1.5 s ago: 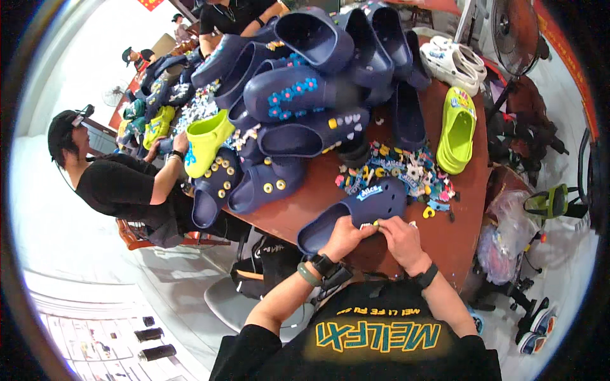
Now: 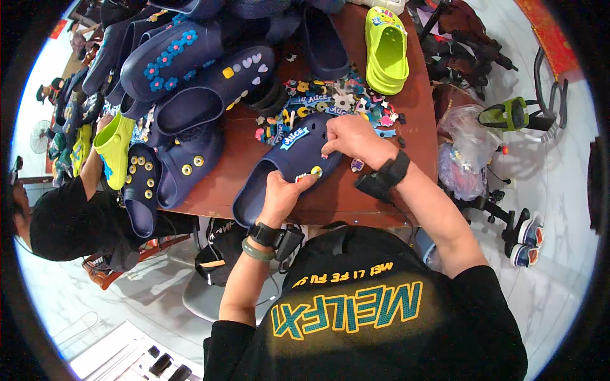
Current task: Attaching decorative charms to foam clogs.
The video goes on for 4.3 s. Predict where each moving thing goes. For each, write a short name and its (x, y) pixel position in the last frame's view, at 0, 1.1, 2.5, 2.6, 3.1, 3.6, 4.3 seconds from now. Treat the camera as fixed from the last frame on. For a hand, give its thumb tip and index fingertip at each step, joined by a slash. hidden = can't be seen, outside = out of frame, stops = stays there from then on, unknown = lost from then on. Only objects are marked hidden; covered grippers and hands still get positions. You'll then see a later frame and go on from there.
yellow heart charm: hidden (369, 144) (338, 136) (339, 137) (339, 137) (322, 129) (323, 136)
left hand: (316, 177)/(311, 165) (314, 186)/(290, 152) (324, 181)/(308, 157) (324, 182)/(308, 157) (328, 183)/(312, 162) (312, 179)/(293, 156) (312, 185)/(296, 162)
right hand: (327, 152)/(339, 142) (371, 151)/(372, 142) (337, 140)/(341, 119) (337, 141)/(339, 113) (339, 145)/(338, 115) (327, 138)/(326, 132) (329, 145)/(325, 134)

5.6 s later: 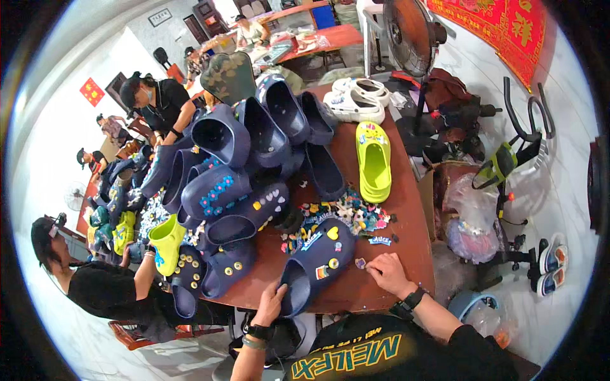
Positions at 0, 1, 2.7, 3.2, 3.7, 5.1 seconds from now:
navy clog with Alice, heart and round charms: (315, 264) (326, 125) (347, 121) stops
navy clog with Alice and white figure charms: (283, 108) (283, 108) (350, 275) (323, 289) (348, 278) (335, 287)
yellow heart charm: (333, 232) (323, 90) hidden hidden hidden hidden
round yellow-green charm: (334, 264) (334, 101) hidden hidden hidden hidden
left hand: (284, 286)/(287, 283) (316, 162)/(308, 154) (298, 298)/(306, 285) (291, 303)/(296, 298) (230, 379)/(223, 374) outside
right hand: (369, 270)/(368, 269) (361, 288)/(357, 285) (382, 257)/(377, 257) (388, 250)/(379, 251) (394, 251)/(392, 247) (393, 253)/(389, 249)

